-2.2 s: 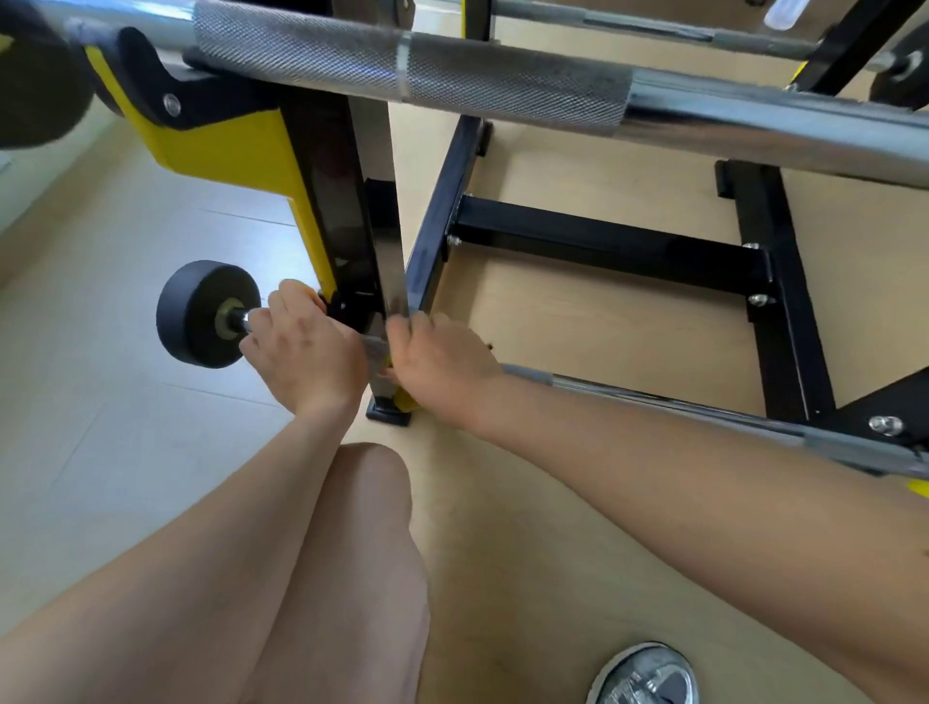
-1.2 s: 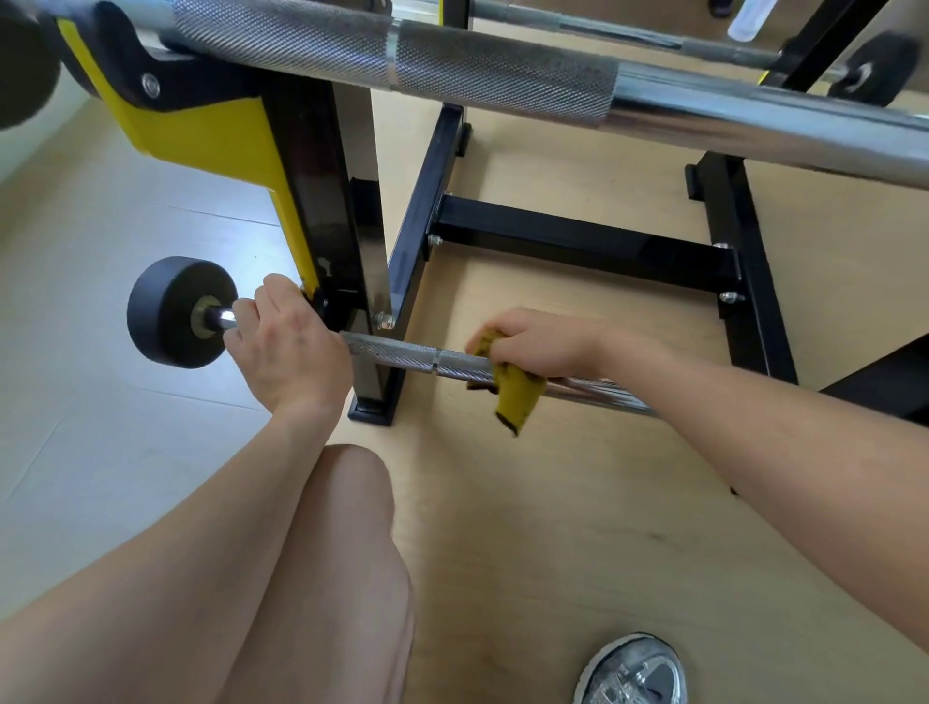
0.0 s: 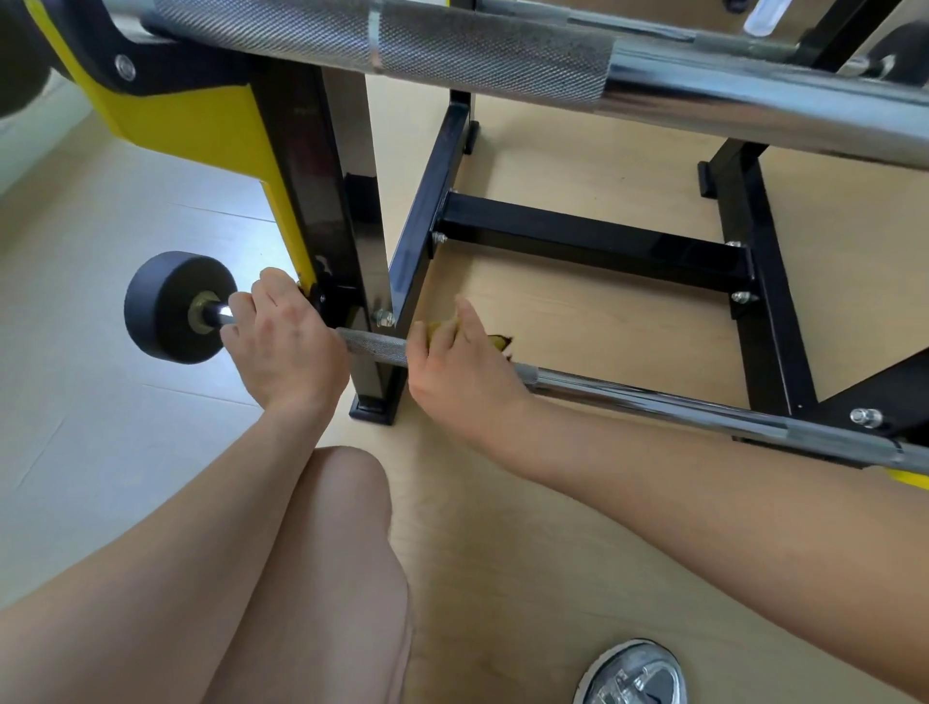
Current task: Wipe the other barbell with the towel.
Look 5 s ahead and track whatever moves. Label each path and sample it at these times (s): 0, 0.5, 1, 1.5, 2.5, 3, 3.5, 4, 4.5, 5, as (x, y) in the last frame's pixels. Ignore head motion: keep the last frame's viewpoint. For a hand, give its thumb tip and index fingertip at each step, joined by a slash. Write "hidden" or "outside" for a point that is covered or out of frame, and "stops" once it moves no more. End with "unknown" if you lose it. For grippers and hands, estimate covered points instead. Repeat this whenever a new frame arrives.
yellow and dark gray towel: (472, 341) (338, 325) (414, 348) (403, 363) (362, 368) (350, 353) (411, 360) (605, 402) (481, 371) (471, 373)
left hand: (309, 334)/(293, 306) (282, 326)/(298, 309) (287, 333)/(301, 309) (289, 335)/(300, 309) (283, 337)/(303, 315) (282, 335)/(315, 322) (309, 333)/(311, 315) (413, 325)/(423, 330) (438, 329)/(436, 355) (450, 379)/(444, 371)
right hand: (456, 358)/(452, 328) (365, 356)/(348, 322) (421, 402)/(407, 371) (414, 377)/(422, 357) (382, 369)/(375, 360) (351, 349)/(345, 343) (388, 324)/(412, 358) (548, 386)/(594, 413) (458, 384)/(476, 388) (487, 382)/(492, 363)

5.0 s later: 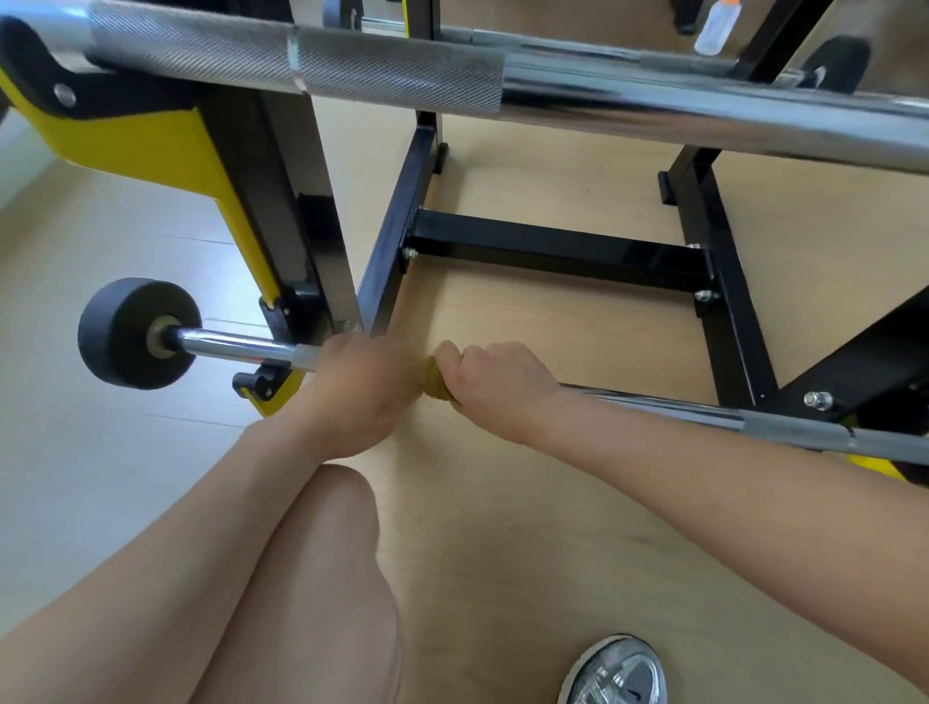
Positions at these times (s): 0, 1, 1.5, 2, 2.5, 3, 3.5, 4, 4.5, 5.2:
yellow and dark gray towel: (436, 377) (465, 385) (387, 387) (460, 380) (328, 393) (316, 326) (410, 359) (504, 392) (563, 442) hidden
left hand: (415, 383)/(409, 377) (415, 384)/(414, 362) (339, 358)/(330, 330) (287, 337)/(290, 328) (253, 330)/(258, 315) (260, 339)/(270, 323) (291, 324)/(298, 327) (429, 328)/(447, 350) (562, 402)/(600, 360) unknown
right hand: (451, 385)/(455, 367) (451, 415)/(468, 412) (411, 361)/(411, 352) (428, 394)/(455, 405) (342, 404)/(346, 340) (347, 338)/(353, 342) (338, 355)/(341, 351) (500, 417)/(507, 406) (607, 455)/(565, 425) unknown

